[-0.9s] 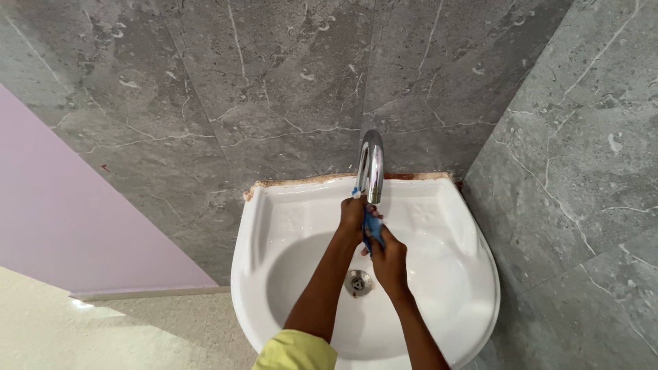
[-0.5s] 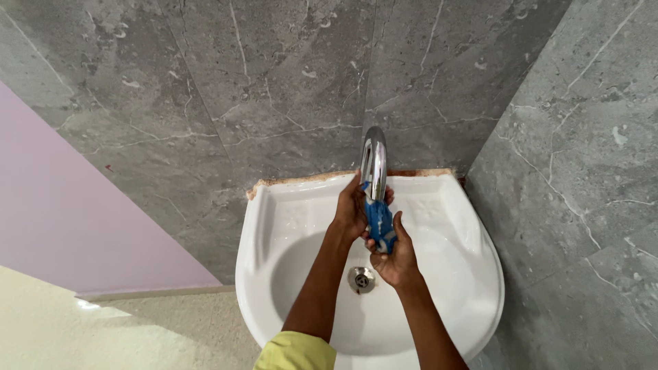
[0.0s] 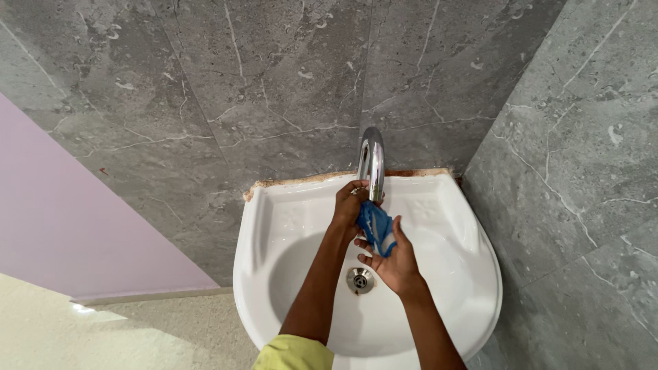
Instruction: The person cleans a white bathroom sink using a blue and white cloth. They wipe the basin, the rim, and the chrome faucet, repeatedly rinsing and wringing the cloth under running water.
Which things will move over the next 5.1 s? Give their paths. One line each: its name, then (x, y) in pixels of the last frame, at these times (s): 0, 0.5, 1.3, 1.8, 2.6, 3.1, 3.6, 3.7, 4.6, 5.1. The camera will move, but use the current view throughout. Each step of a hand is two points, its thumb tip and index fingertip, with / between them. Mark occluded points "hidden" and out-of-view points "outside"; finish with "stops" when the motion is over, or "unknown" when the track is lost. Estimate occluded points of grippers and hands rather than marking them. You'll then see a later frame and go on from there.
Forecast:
blue and white cloth: (377, 228) (373, 221) (377, 229) (375, 229) (379, 227) (379, 228) (384, 226) (386, 224) (397, 235) (386, 228)
left hand: (366, 191)/(369, 185) (358, 188)/(360, 180) (358, 194)/(367, 188) (363, 196)/(369, 191) (362, 188)/(371, 192) (346, 197)/(351, 205) (364, 196)/(371, 200) (371, 194)/(377, 201) (405, 216)/(401, 206) (377, 201)/(382, 204)
right hand: (400, 217)/(365, 222) (394, 244)/(380, 234) (394, 231)/(397, 218) (381, 228)/(369, 231) (378, 229)/(375, 228) (384, 226)/(377, 230) (387, 224)/(380, 225) (389, 223)/(381, 225) (397, 230)/(389, 228) (389, 228)/(381, 227)

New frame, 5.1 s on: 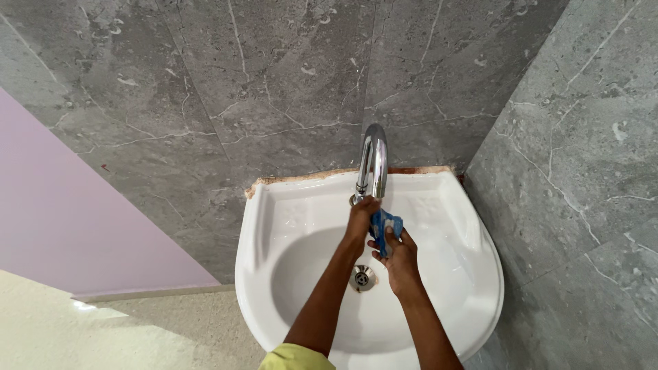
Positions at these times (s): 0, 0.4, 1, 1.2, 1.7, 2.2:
blue and white cloth: (386, 227) (376, 221) (376, 226) (376, 224) (375, 216) (378, 223)
left hand: (377, 199)/(382, 203) (364, 192)/(377, 195) (370, 197)/(372, 203) (367, 190)/(372, 201) (363, 181)/(378, 181) (374, 183)/(390, 184)
right hand: (389, 227)/(381, 226) (384, 222)/(371, 222) (377, 234)/(377, 222) (375, 236)/(378, 216) (401, 219)/(371, 230) (397, 219)/(364, 236)

